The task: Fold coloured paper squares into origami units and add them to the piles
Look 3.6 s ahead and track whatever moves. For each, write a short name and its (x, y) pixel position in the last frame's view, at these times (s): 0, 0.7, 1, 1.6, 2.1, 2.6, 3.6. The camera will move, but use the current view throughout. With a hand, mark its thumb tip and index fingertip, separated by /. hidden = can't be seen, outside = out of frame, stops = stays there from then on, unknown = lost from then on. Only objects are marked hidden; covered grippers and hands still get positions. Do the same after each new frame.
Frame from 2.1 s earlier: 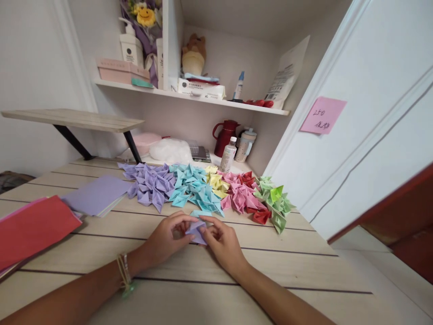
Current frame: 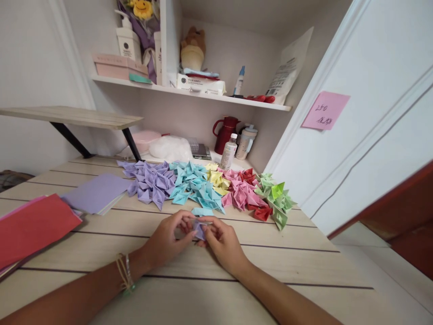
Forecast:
left hand: (195, 232)/(197, 223) (194, 227)/(197, 226) (195, 228)/(198, 235) (193, 220)/(190, 227) (199, 238)/(199, 222) (197, 238)/(195, 227) (193, 226)/(188, 219)
right hand: (202, 228)/(197, 222) (203, 231)/(202, 222) (201, 231)/(199, 231) (199, 233)/(197, 233) (206, 229)/(199, 228) (207, 226)/(203, 225) (203, 230)/(207, 221)

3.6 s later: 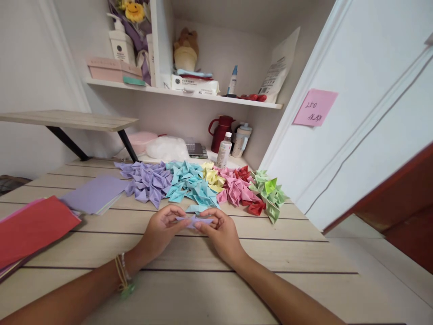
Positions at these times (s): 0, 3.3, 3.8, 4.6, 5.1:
red paper square: (35, 228) (169, 231) (170, 244) (172, 231) (173, 221)
right hand: (197, 225)/(201, 216) (180, 266)/(175, 241) (183, 268)/(176, 257) (194, 263)/(197, 238) (197, 226)/(199, 228)

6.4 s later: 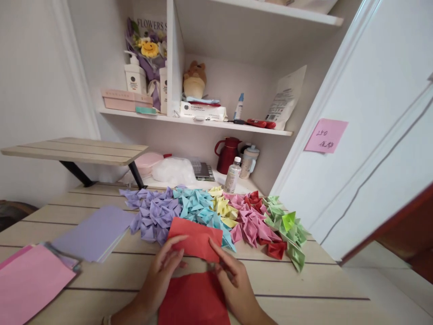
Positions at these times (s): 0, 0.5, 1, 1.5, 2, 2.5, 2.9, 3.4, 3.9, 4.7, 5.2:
red paper square: (196, 240) (193, 256) (194, 255) (193, 249) (200, 247) (200, 261) (199, 253) (198, 250) (199, 262) (202, 268) (205, 274)
left hand: (184, 253)/(185, 242) (196, 277)/(194, 263) (187, 254)/(191, 249) (198, 273)/(194, 265) (192, 257)/(189, 240) (193, 264)/(195, 243) (195, 269)/(196, 252) (193, 261)/(192, 252) (193, 259)/(194, 261) (194, 262)/(195, 269) (194, 260)/(195, 265)
right hand: (216, 265)/(210, 241) (211, 265)/(214, 270) (195, 308)/(202, 247) (210, 262)/(209, 268) (209, 267)/(208, 268) (202, 283)/(209, 243) (209, 266)/(211, 267) (213, 262)/(212, 246) (209, 264)/(206, 271) (212, 267)/(210, 277) (208, 275)/(203, 262)

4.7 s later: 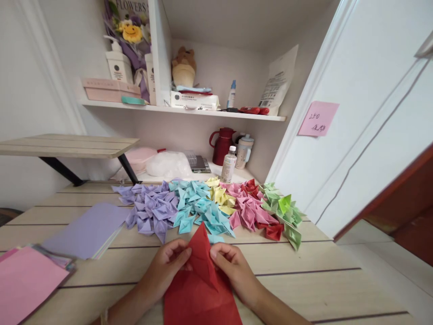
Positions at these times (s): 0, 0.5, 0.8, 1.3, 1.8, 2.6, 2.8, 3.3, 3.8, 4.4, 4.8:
red paper square: (202, 255) (205, 261) (196, 272) (202, 255) (201, 252) (199, 247) (197, 246) (194, 250) (196, 248) (192, 248) (192, 255)
left hand: (194, 250)/(195, 257) (193, 248)/(194, 253) (191, 245)/(192, 245) (195, 258)/(195, 248) (189, 245)/(190, 247) (193, 250)/(196, 245) (192, 251)/(197, 244) (195, 256)/(199, 246) (196, 257)/(199, 243) (189, 254)/(189, 233) (187, 262)/(191, 246)
right hand: (212, 253)/(211, 263) (209, 261)/(203, 250) (211, 264)/(202, 258) (213, 249)/(212, 248) (215, 245)/(213, 248) (206, 259)/(201, 247) (206, 257)/(201, 248) (209, 252)/(203, 247) (208, 254)/(204, 245) (203, 264)/(199, 250) (198, 273)/(196, 243)

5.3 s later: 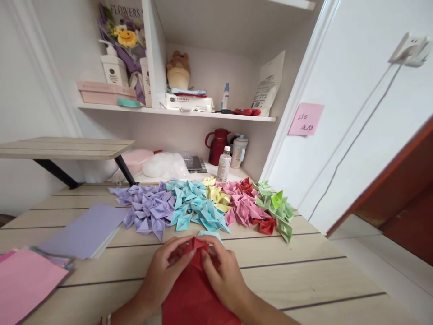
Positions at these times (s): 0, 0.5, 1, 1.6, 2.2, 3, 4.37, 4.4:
red paper square: (196, 247) (195, 255) (196, 250) (192, 248) (198, 254) (194, 263) (196, 255) (195, 255)
left hand: (191, 252)/(194, 238) (188, 247)/(190, 250) (193, 252)/(194, 246) (192, 252)/(198, 240) (197, 258)/(199, 250) (193, 254)/(192, 262) (195, 255)/(187, 252) (195, 255)/(188, 252)
right hand: (203, 255)/(197, 240) (205, 246)/(202, 249) (201, 254)/(196, 244) (202, 254)/(196, 244) (206, 255)/(203, 252) (203, 260)/(199, 260) (198, 260)/(197, 253) (198, 259)/(198, 253)

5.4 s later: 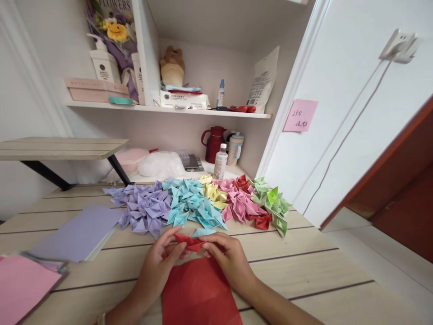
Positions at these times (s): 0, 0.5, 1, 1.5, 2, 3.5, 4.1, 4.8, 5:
red paper square: (190, 243) (224, 201) hidden hidden hidden hidden hidden hidden hidden
red paper square: (199, 293) (199, 293) (197, 297) (189, 276) (195, 247) (191, 252) (198, 243) (192, 270) (190, 273)
left hand: (185, 243)/(183, 227) (199, 281)/(192, 240) (196, 272)/(196, 252) (190, 255)/(182, 231) (180, 239)/(184, 233) (193, 255)/(196, 249) (196, 261)/(199, 268) (196, 267)/(197, 242) (198, 272)/(198, 242)
right hand: (205, 243)/(199, 240) (235, 214)/(232, 211) (269, 199)/(273, 188) (209, 246)/(207, 250) (217, 233)/(214, 233) (204, 261)/(204, 259) (212, 237)/(211, 222) (207, 272)/(204, 263) (209, 275)/(205, 269)

